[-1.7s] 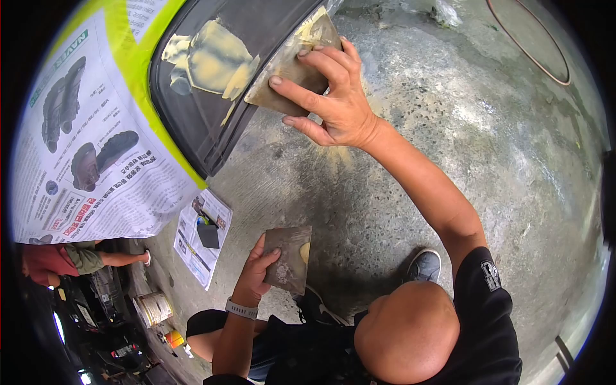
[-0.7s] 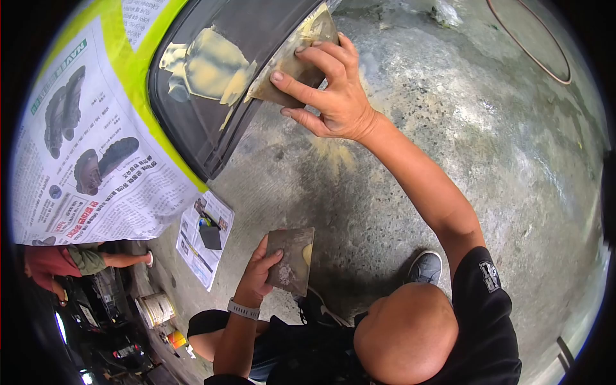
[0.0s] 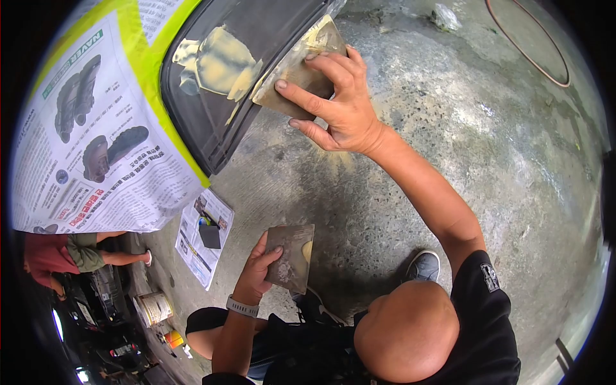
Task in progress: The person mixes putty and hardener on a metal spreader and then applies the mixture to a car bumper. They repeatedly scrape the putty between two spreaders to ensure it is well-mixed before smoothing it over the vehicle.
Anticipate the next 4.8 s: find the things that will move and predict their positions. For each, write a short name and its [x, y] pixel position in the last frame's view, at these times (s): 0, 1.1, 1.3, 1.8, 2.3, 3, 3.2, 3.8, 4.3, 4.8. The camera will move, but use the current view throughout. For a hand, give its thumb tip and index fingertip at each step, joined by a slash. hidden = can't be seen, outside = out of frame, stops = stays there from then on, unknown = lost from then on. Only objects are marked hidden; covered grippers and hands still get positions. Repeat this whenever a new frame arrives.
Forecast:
metal spreader with putty-smeared edge: [303, 71] [336, 217] [351, 211] [354, 215] [317, 69] [311, 67] [311, 68] [308, 69] [313, 62] [303, 72]
right hand: [296, 122]/[278, 95] [340, 252]/[323, 228] [359, 246]/[338, 225] [372, 251]/[340, 241] [309, 116]/[288, 95] [305, 114]/[286, 91] [305, 116]/[286, 92] [298, 117]/[282, 92] [300, 107]/[289, 80] [296, 119]/[281, 89]

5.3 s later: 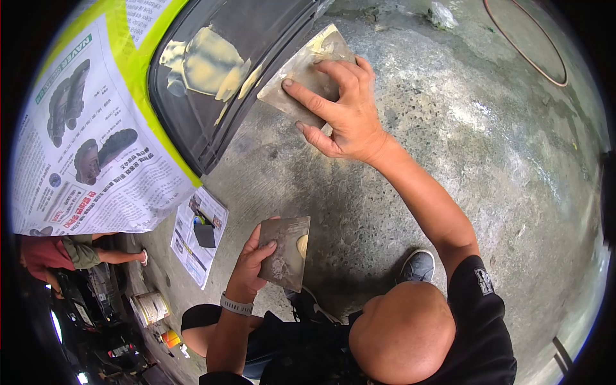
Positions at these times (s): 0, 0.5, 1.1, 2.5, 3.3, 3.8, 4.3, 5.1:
metal spreader with putty-smeared edge: [310, 79] [319, 69] [308, 69] [297, 72] [300, 82] [368, 130] [330, 90] [298, 87]
metal spreader with putty blob: [284, 252] [283, 255] [277, 264] [279, 258] [282, 256] [285, 259] [265, 285] hidden
left hand: [276, 241]/[277, 215] [274, 245]/[276, 218] [268, 254]/[269, 226] [273, 250]/[274, 230] [275, 245]/[276, 226] [277, 248]/[280, 224] [253, 276]/[257, 244] unknown
right hand: [303, 127]/[287, 92] [308, 108]/[305, 70] [298, 97]/[308, 67] [284, 117]/[275, 93] [289, 125]/[280, 98] [369, 158]/[356, 125] [342, 106]/[293, 86] [310, 108]/[291, 84]

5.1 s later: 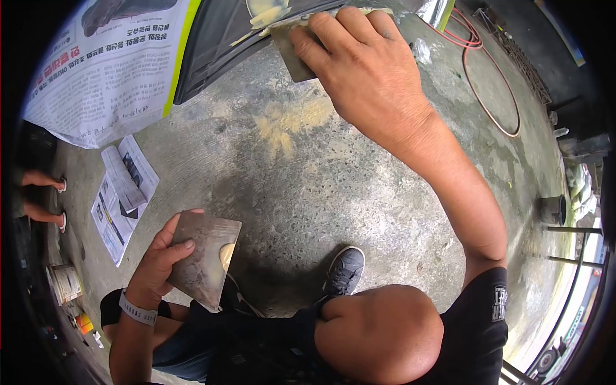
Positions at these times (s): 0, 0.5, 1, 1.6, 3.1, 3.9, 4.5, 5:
metal spreader with putty-smeared edge: [327, 43] [344, 30] [329, 44] [327, 40] [309, 48] [317, 41] [318, 44] [307, 37]
right hand: [330, 63]/[321, 39] [353, 49]/[339, 23] [332, 61]/[320, 35] [333, 55]/[322, 33] [301, 63]/[289, 37] [307, 58]/[290, 39] [304, 61]/[292, 48] [291, 55]/[278, 48]

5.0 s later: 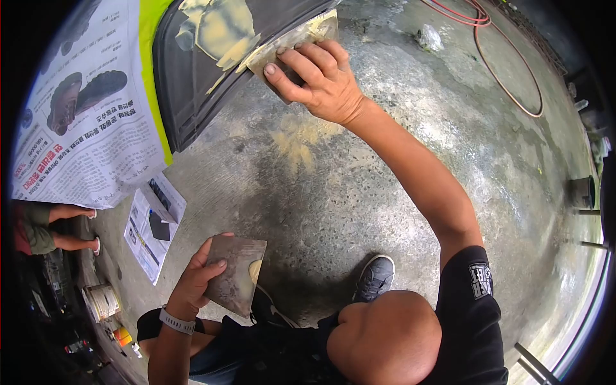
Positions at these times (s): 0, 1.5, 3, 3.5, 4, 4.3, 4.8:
metal spreader with putty-smeared edge: [295, 54] [316, 56] [287, 100] [283, 91] [285, 90] [279, 97] [282, 92]
right hand: [284, 75]/[264, 74] [305, 81]/[274, 56] [280, 116]/[270, 76] [268, 106]/[265, 71] [273, 107]/[269, 69] [266, 116]/[259, 85] [274, 113]/[263, 87]

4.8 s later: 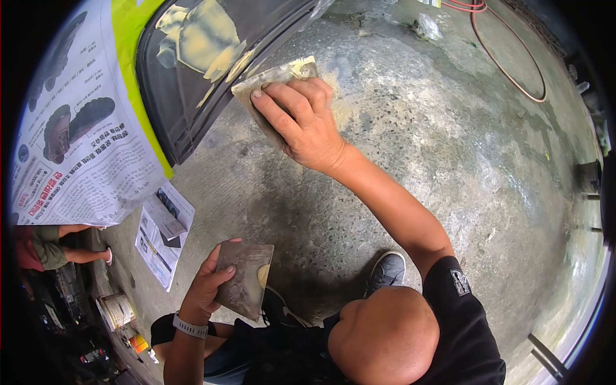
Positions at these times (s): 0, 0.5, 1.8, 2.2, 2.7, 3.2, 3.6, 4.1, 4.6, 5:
metal spreader with putty-smeared edge: [275, 96] [307, 95] [310, 202] [319, 226] [346, 202] [371, 186] [365, 179] [364, 22] [361, 4] [341, 44]
metal spreader with putty blob: [244, 278] [244, 278] [244, 251] [282, 233] [290, 220] [297, 210] [297, 208] [278, 231] [286, 241] [281, 250]
left hand: [236, 267]/[238, 238] [236, 267]/[239, 238] [237, 245]/[236, 218] [276, 223]/[272, 197] [284, 211]/[279, 179] [289, 192]/[289, 160] [291, 190]/[291, 159] [274, 218]/[271, 200] [281, 228]/[277, 216] [276, 236]/[271, 224]
right hand: [270, 118]/[255, 94] [304, 114]/[288, 77] [316, 217]/[294, 188] [320, 260]/[310, 221] [349, 242]/[335, 209] [381, 228]/[358, 197] [382, 219]/[352, 202] [356, 52]/[342, 37] [364, 23]/[358, 16] [331, 78]/[341, 32]

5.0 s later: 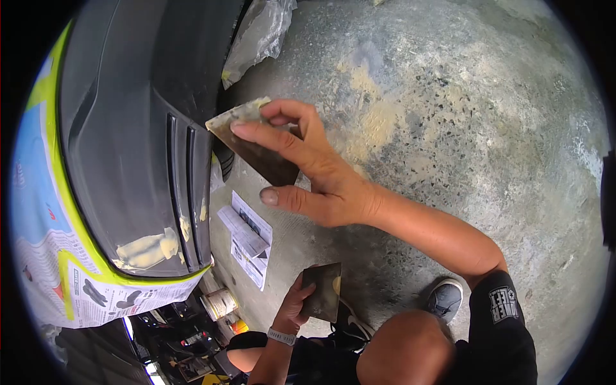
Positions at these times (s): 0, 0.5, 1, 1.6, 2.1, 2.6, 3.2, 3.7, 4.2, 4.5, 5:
metal spreader with putty-smeared edge: [256, 141] [223, 152] [227, 152] [229, 149] [251, 150] [238, 155] [249, 146] [249, 146] [311, 190] [347, 231] [348, 232]
metal spreader with putty blob: [321, 292] [324, 298] [323, 298] [324, 298] [325, 299] [325, 299] [325, 298] [322, 299] [299, 280] [287, 260] [288, 259]
left hand: [315, 283]/[317, 264] [317, 289]/[321, 270] [317, 291]/[321, 272] [317, 292]/[321, 273] [318, 293]/[322, 274] [319, 293]/[322, 274] [319, 292]/[323, 272] [315, 293]/[319, 275] [290, 274]/[292, 252] [275, 252]/[273, 220] [281, 252]/[279, 221]
right hand: [264, 199]/[236, 138] [233, 191]/[215, 133] [220, 196]/[218, 132] [211, 195]/[210, 132] [232, 194]/[235, 137] [235, 199]/[226, 141] [242, 190]/[229, 143] [236, 190]/[235, 142] [316, 226]/[298, 193] [361, 265]/[333, 248] [368, 267]/[331, 257]

